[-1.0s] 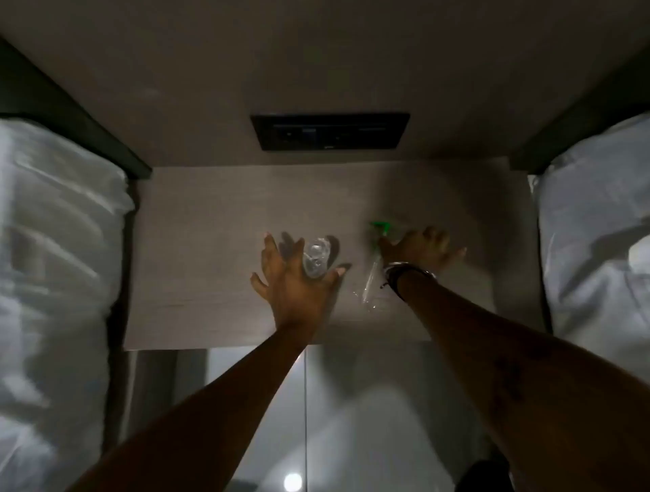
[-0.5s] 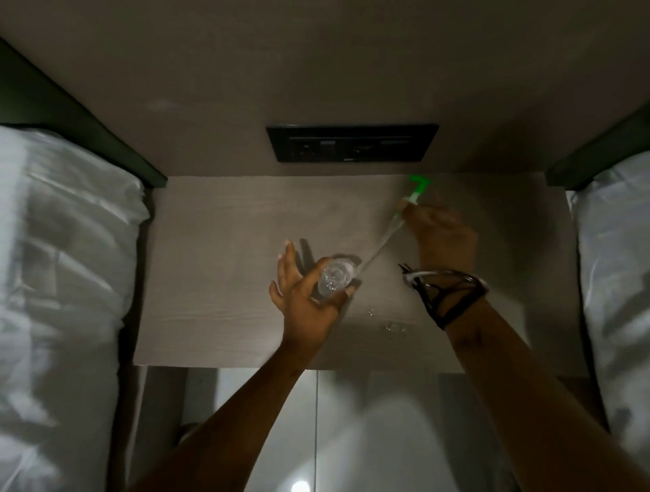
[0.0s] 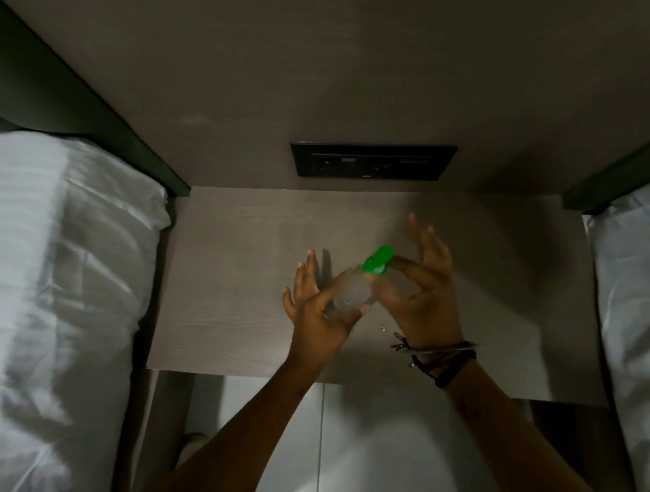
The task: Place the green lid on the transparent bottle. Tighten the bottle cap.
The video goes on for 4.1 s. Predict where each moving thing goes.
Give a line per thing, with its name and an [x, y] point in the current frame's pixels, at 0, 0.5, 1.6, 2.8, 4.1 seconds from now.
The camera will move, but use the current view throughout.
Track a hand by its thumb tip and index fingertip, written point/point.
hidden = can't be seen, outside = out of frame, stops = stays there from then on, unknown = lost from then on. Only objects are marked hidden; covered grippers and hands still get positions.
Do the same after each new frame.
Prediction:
green pump lid with tube: [378, 262] [353, 292] [362, 284] [356, 277] [355, 273]
small transparent bottle: [351, 291] [346, 305] [346, 303] [342, 299] [339, 285]
left hand: [372, 308]/[354, 268] [363, 308]/[352, 279] [362, 303]/[351, 275] [359, 300]/[352, 272] [347, 300]/[349, 270]
right hand: [366, 281]/[375, 260] [349, 300]/[364, 288] [339, 300]/[353, 271] [334, 292]/[355, 278] [349, 273]/[368, 286]

